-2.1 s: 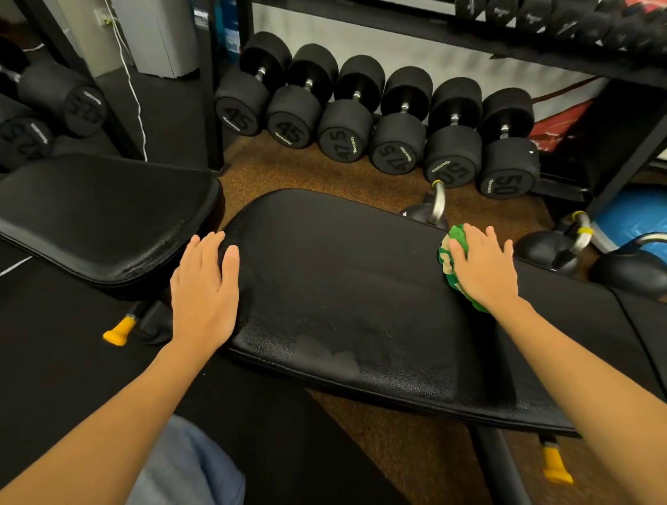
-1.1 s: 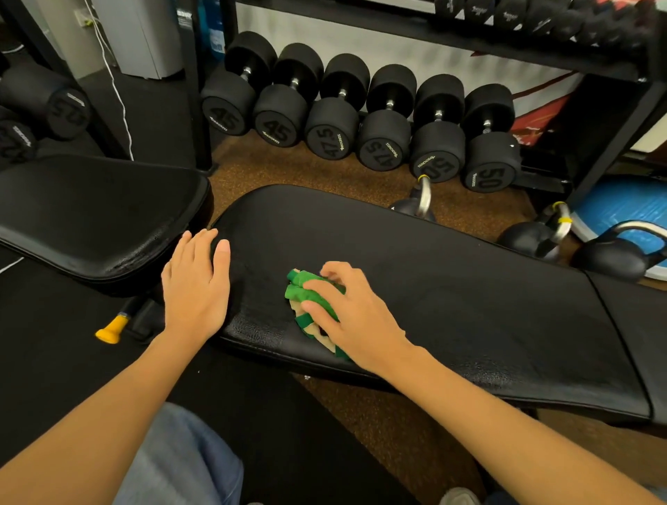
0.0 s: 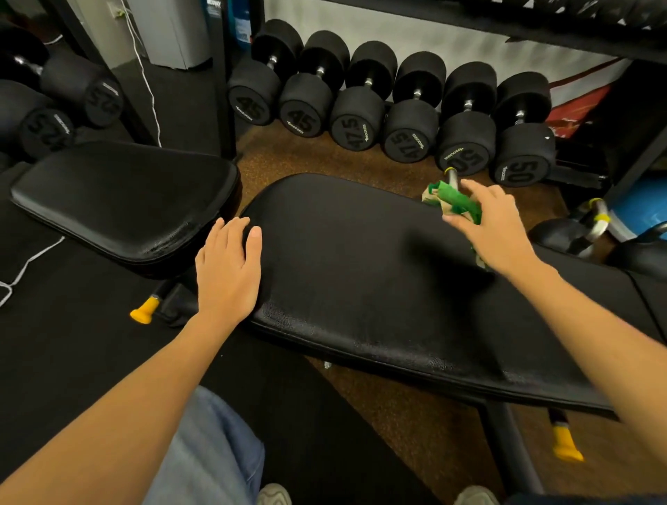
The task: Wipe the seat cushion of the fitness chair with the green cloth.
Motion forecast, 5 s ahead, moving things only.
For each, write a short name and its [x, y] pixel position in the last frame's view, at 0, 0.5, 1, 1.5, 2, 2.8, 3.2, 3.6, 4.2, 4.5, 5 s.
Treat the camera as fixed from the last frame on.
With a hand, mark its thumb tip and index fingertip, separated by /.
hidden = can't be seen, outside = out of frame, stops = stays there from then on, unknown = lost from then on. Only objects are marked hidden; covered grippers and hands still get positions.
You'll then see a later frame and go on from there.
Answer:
green cloth: [454, 203] [405, 249] [364, 344] [433, 209] [346, 205] [338, 216] [341, 169] [280, 176] [233, 274] [259, 335] [410, 333]
left hand: [253, 230]/[248, 217] [253, 230]/[249, 218] [254, 230]/[250, 219] [249, 229]/[245, 216] [245, 228]/[243, 214] [235, 229]/[234, 214] [239, 229]/[236, 210] [218, 225]/[208, 209] [148, 213]/[163, 222] [167, 223]/[184, 234] [222, 230]/[246, 251]
right hand: [446, 219]/[460, 188] [400, 260]/[402, 247] [361, 358]/[349, 337] [423, 205]/[429, 215] [340, 209]/[349, 208] [326, 219]/[328, 214] [336, 170]/[349, 170] [273, 177]/[276, 178] [218, 284]/[210, 274] [249, 349]/[231, 336] [394, 343]/[375, 330]

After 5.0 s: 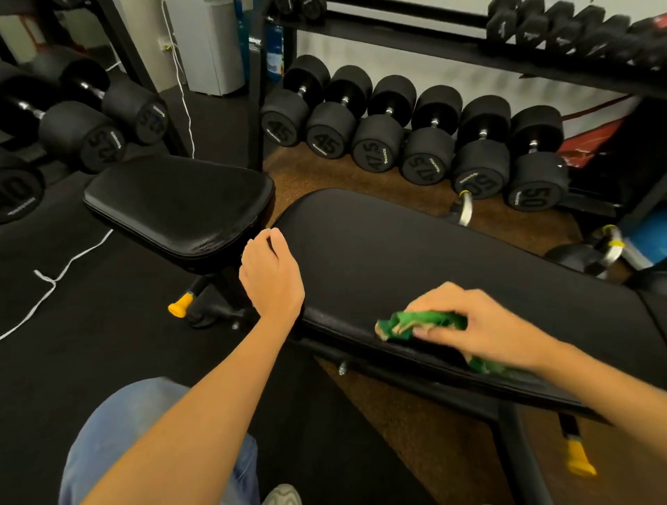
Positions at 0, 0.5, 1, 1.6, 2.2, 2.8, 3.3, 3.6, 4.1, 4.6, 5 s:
green cloth: [429, 323] [429, 204] [346, 232] [372, 346] outside [562, 361] [422, 346] outside [497, 307] [433, 344] [659, 354]
left hand: [267, 230]/[283, 251] [268, 236]/[275, 232] [267, 238]/[280, 243] [271, 237]/[282, 252] [317, 250]/[312, 240] [386, 280]/[377, 261] [373, 273]/[370, 255] [378, 274]/[368, 261] [379, 274]/[369, 262] [364, 270]/[360, 252] [371, 272]/[364, 257]
right hand: [415, 332]/[398, 320] [416, 196]/[416, 192] [338, 237]/[332, 233] [363, 355]/[349, 345] outside [555, 361]/[554, 362] [413, 342]/[412, 333] outside [495, 310]/[496, 309] [415, 319]/[414, 320] [640, 330]/[655, 344]

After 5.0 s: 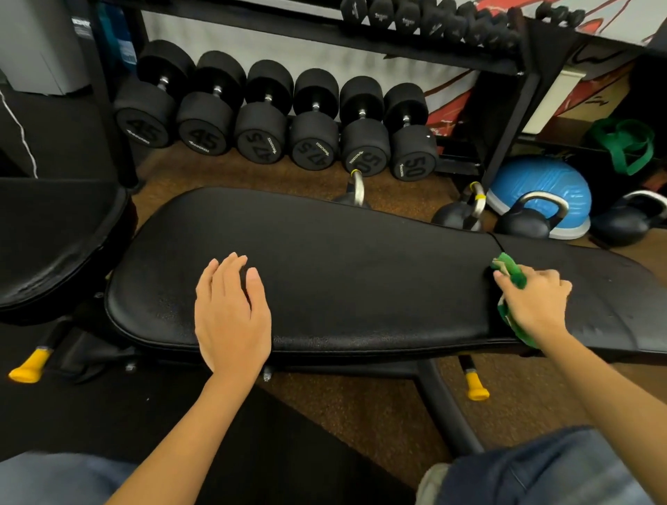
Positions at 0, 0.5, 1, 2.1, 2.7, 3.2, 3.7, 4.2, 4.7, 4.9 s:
green cloth: [511, 283] [382, 231] [227, 273] [367, 198] [235, 252] [512, 284] [294, 258] [470, 291] [273, 293] [285, 331]
left hand: [247, 272]/[240, 257] [180, 254]/[168, 243] [143, 250]/[143, 238] [162, 248]/[159, 244] [143, 249]/[140, 236] [137, 252]/[144, 239] [155, 248]/[159, 243] [183, 253]/[173, 246] [182, 252]/[175, 248] [190, 257]/[185, 250]
right hand: [495, 267]/[508, 276] [381, 231]/[392, 237] [227, 280]/[226, 255] [371, 198]/[378, 206] [217, 229]/[215, 229] [505, 269]/[511, 275] [291, 257]/[299, 254] [464, 271]/[464, 271] [271, 297]/[277, 288] [275, 320]/[270, 306]

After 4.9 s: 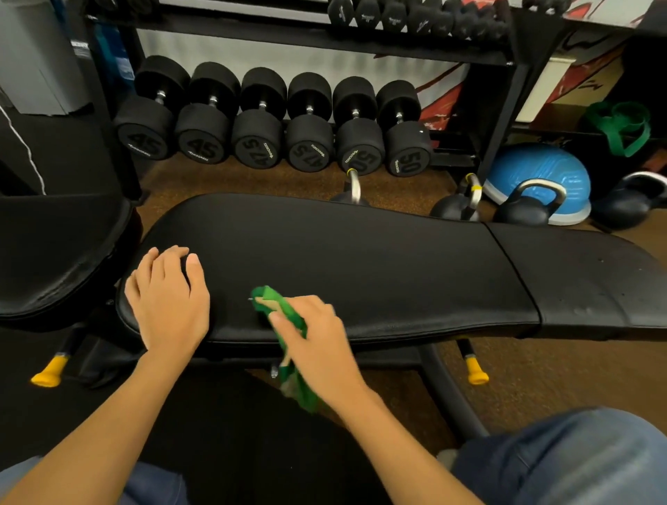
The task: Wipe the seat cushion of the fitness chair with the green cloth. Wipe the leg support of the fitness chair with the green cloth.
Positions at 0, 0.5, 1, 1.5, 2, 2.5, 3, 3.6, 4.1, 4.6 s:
green cloth: [283, 323] [517, 298] [346, 313] [586, 298] [569, 288] [598, 291] [535, 273] [502, 229] [554, 236] [510, 246]
left hand: [192, 259]/[187, 253] [287, 281]/[283, 264] [282, 274]/[278, 261] [423, 265]/[419, 250] [497, 279]/[479, 266] [495, 277]/[474, 269] stops
right hand: [273, 313]/[268, 300] [512, 299]/[515, 294] [344, 320]/[343, 306] [585, 284]/[584, 276] [570, 289]/[570, 285] [598, 288]/[596, 281] [541, 277]/[540, 268] [507, 230]/[507, 225] [561, 236]/[565, 230] [522, 250]/[509, 240]

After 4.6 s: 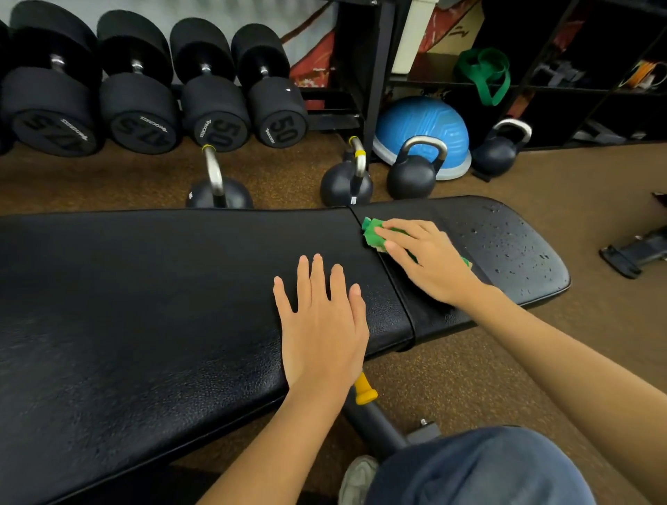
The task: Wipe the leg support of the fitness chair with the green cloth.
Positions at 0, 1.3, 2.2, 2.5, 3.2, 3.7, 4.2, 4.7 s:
green cloth: [377, 235] [408, 270] [420, 279] [476, 260] [474, 253] [449, 286] [474, 235] [459, 229]
left hand: [351, 290]/[331, 272] [352, 288]/[332, 276] [351, 291]/[331, 276] [355, 278]/[335, 257] [428, 271]/[415, 253] [428, 268]/[413, 252] [434, 268]/[411, 256] [434, 270]/[410, 261]
right hand: [389, 241]/[377, 227] [411, 277]/[404, 258] [422, 290]/[410, 273] [482, 269]/[476, 256] [471, 238]/[463, 225] [445, 292]/[437, 272] [473, 242]/[469, 229] [456, 235]/[452, 221]

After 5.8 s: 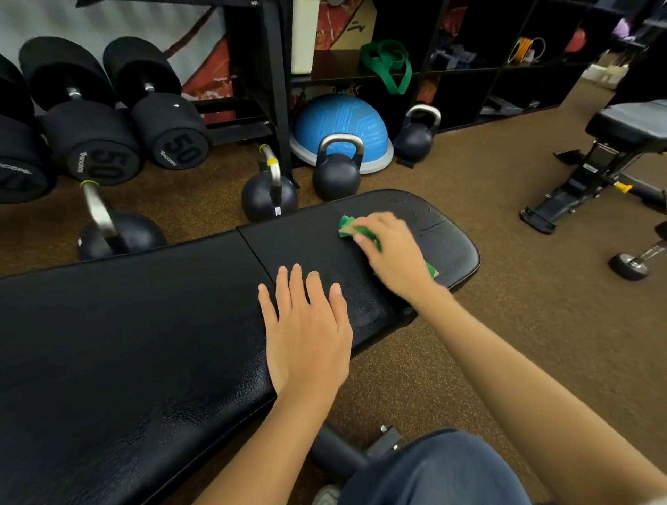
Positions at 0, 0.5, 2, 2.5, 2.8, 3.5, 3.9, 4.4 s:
green cloth: [360, 230] [389, 193] [435, 224] [410, 198] [362, 215] [390, 208] [455, 208] [419, 220]
left hand: [333, 289]/[312, 282] [311, 208]/[294, 198] [270, 203]/[252, 206] [271, 201]/[253, 206] [271, 201]/[252, 207] [271, 201]/[251, 206] [273, 199]/[255, 208] [274, 199]/[257, 209]
right hand: [360, 232]/[355, 218] [396, 199]/[392, 190] [431, 195]/[428, 196] [399, 185]/[404, 186] [355, 221]/[348, 209] [384, 213]/[378, 202] [450, 186]/[451, 183] [416, 221]/[417, 209]

